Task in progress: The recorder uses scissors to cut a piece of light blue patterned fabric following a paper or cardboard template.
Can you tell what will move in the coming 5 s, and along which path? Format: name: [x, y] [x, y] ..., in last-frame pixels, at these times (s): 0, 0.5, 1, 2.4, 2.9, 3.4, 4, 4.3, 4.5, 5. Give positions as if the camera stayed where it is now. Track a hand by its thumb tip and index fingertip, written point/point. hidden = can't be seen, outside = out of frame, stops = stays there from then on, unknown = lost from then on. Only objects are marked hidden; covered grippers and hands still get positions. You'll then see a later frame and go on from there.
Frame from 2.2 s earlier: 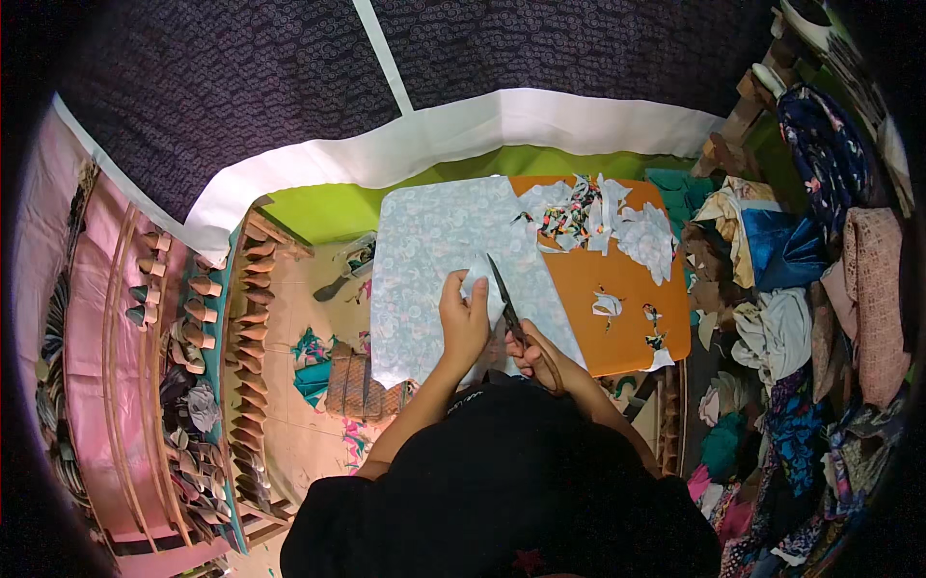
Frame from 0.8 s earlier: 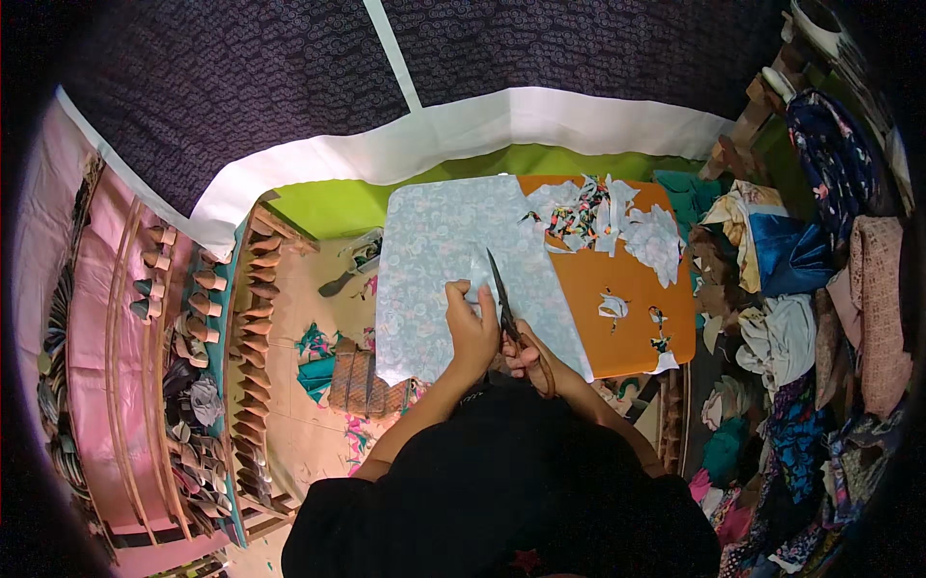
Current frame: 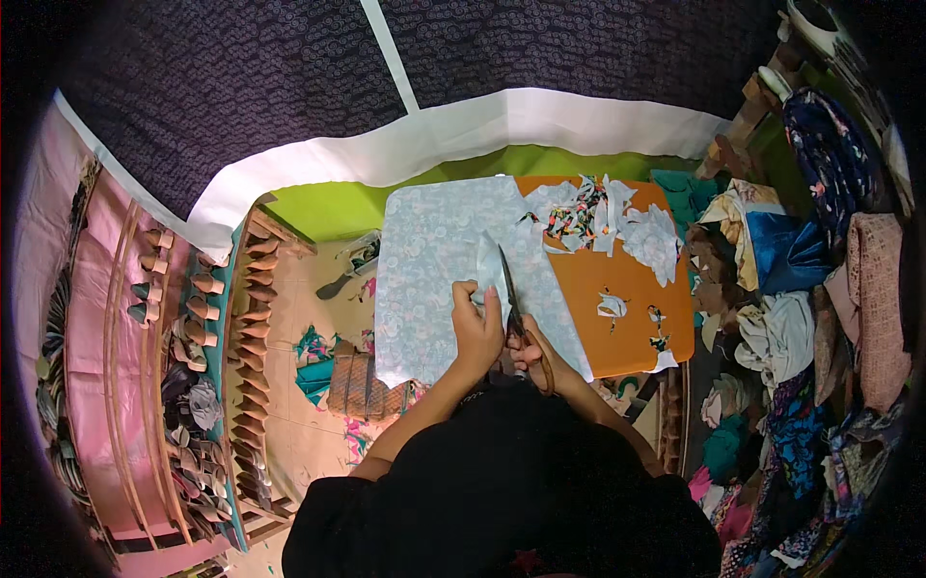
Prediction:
large scissors with brown handles: [515, 315] [515, 314] [518, 323] [542, 341] [527, 328] [516, 330] [512, 325] [511, 323] stops
small light blue patterned fabric piece: [489, 266] [489, 268] [478, 293] [470, 289] [476, 287] [468, 289] [472, 282] stops
left hand: [490, 289]/[481, 292] [492, 292]/[482, 293] [482, 287]/[479, 284] [473, 290]/[466, 280] [478, 297]/[472, 300] [471, 287]/[472, 287] [480, 292]/[472, 291] [486, 294]/[472, 292] [488, 296]/[475, 293] [487, 299]/[476, 301]
right hand: [520, 335]/[510, 332] [539, 351]/[509, 337] [540, 344]/[519, 345] [574, 352]/[555, 364] [538, 346]/[533, 355] [523, 348]/[522, 354] [514, 352]/[516, 348] [518, 352]/[508, 341] [509, 353]/[510, 344] [508, 349]/[502, 346]

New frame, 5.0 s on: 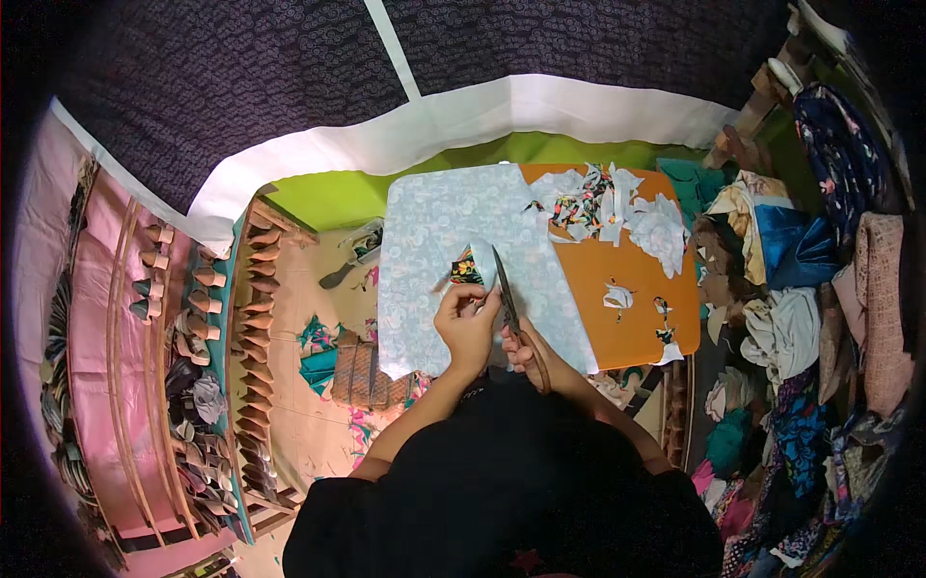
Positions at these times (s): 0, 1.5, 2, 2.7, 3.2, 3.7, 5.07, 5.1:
left hand: [492, 291]/[481, 293] [495, 288]/[483, 291] [499, 289]/[484, 292] [496, 274]/[493, 278] [497, 273]/[493, 289] [486, 261]/[487, 263] [482, 266]/[479, 267] [481, 266]/[478, 266]
right hand: [514, 342]/[507, 338] [511, 338]/[511, 333] [513, 334]/[512, 326] [512, 328]/[512, 323] [513, 338]/[511, 325] [513, 325]/[510, 323] [519, 311]/[503, 325] [519, 308]/[502, 325]

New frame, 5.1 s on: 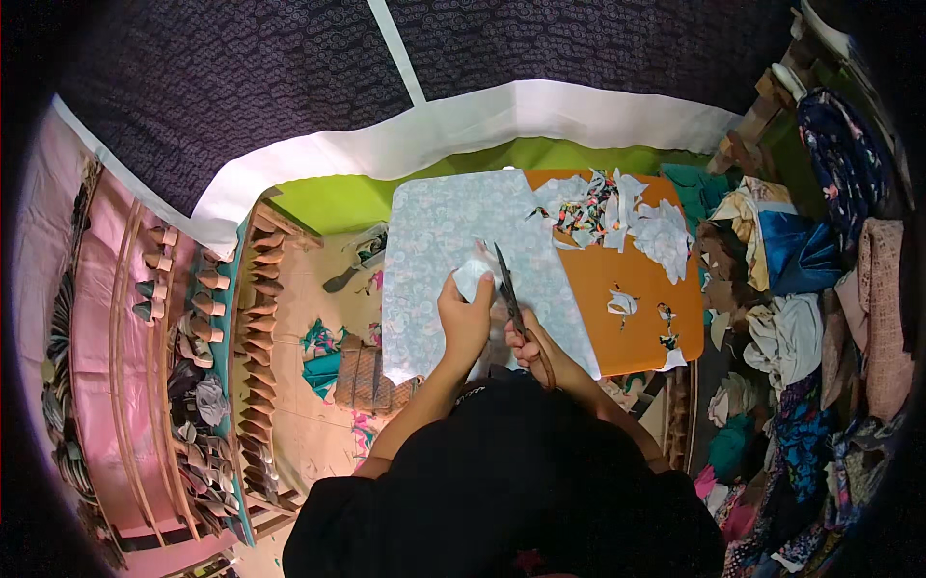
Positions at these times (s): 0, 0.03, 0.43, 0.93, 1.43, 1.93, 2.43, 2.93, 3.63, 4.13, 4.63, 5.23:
right hand: [523, 318]/[508, 331] [524, 315]/[507, 331] [513, 339]/[510, 332] [519, 330]/[511, 331] [521, 336]/[511, 333] [519, 336]/[515, 329] [527, 340]/[512, 328] [524, 345]/[515, 332] [532, 340]/[514, 333] [536, 342]/[516, 333] [528, 341]/[526, 337] [532, 327]/[522, 341]

